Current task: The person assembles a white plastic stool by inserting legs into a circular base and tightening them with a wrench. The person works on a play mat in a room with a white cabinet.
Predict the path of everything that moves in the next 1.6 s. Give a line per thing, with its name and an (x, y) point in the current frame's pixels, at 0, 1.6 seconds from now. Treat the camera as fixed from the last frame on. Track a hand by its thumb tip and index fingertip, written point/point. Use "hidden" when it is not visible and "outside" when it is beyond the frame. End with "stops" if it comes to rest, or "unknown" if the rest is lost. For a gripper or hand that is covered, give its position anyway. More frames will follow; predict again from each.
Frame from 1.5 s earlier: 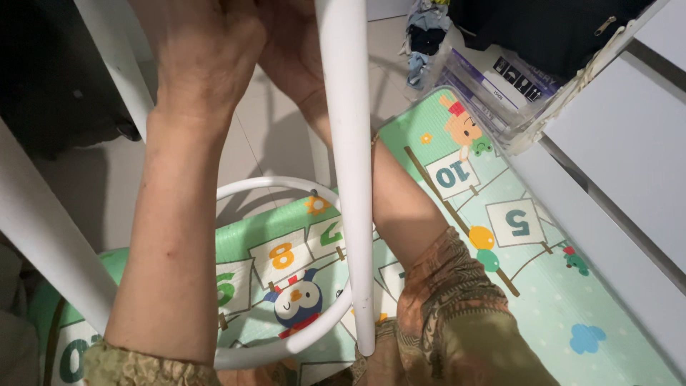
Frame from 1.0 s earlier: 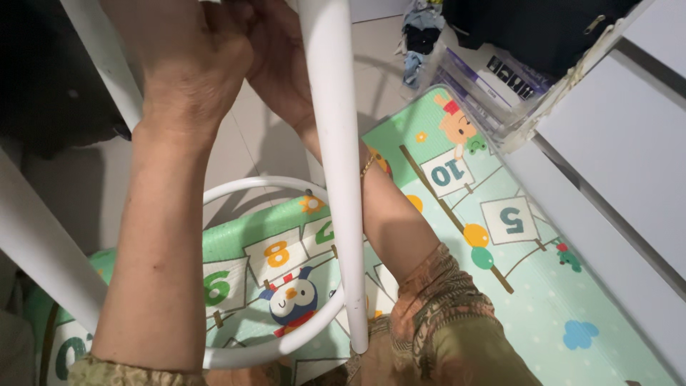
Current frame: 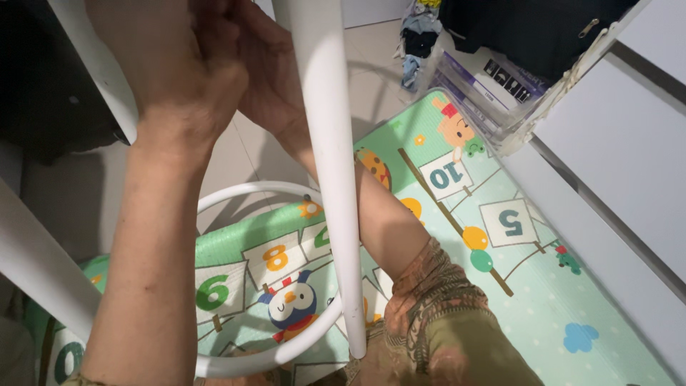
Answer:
white stool with ring footrest: (247, 166) (217, 209)
left hand: (198, 36)/(221, 24) (262, 98)/(229, 60)
right hand: (248, 3)/(228, 15) outside

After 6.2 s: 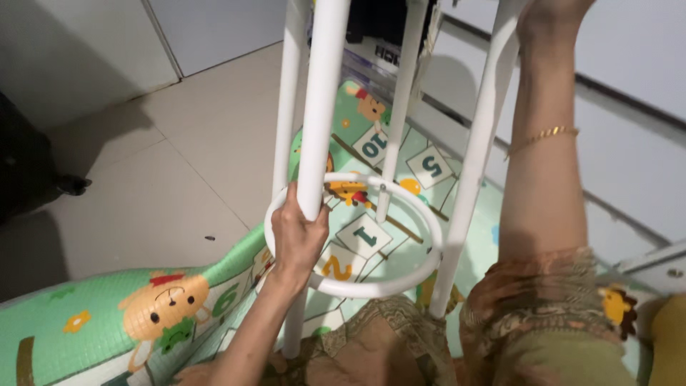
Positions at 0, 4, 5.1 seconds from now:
white stool with ring footrest: (370, 139) (374, 171) (379, 168)
left hand: (322, 198)/(312, 182) (316, 63)/(311, 65) (322, 73)/(317, 69)

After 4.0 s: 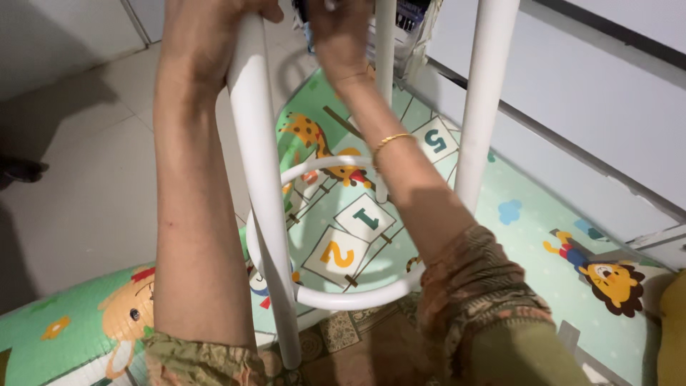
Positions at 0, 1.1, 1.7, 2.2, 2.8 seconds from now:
left hand: (266, 0)/(263, 6) (274, 13)/(271, 11) (272, 7)/(271, 6) stops

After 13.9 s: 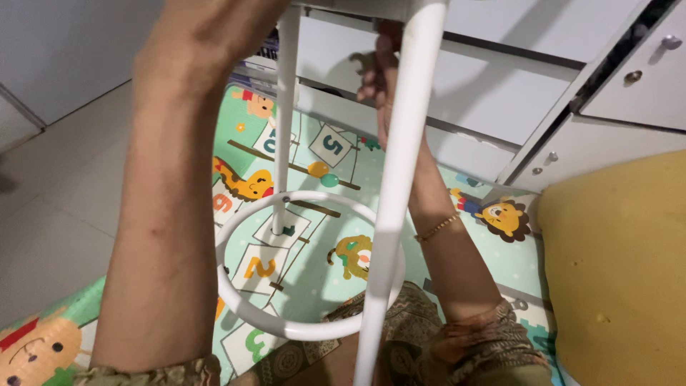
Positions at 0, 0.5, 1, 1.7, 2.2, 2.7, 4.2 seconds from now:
white stool with ring footrest: hidden (326, 161) (326, 153) (300, 159) (315, 145) (323, 145) (317, 148)
small metal wrench: (370, 61) (356, 32) (361, 44) hidden hidden (458, 8) (263, 11)
right hand: (379, 41)/(373, 48) (376, 29)/(360, 30) (395, 45)/(377, 41) (421, 26)/(414, 17) outside (470, 19)/(469, 8) (271, 18)/(266, 17)

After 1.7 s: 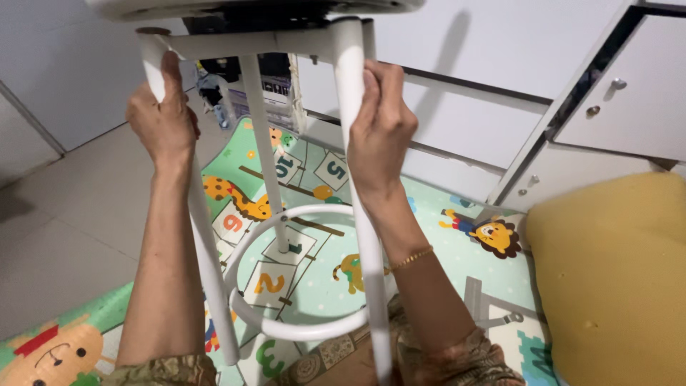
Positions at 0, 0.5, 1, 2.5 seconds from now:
white stool with ring footrest: (289, 177) (301, 166) (309, 166) (305, 169)
small metal wrench: hidden hidden (409, 60) (261, 64)
left hand: (166, 58)/(183, 104) (190, 80)/(199, 97) (234, 91)/(235, 94) (254, 117)/(238, 61)
right hand: (371, 77)/(366, 71) (397, 47)/(390, 44) (417, 68)/(417, 60) (268, 69)/(264, 68)

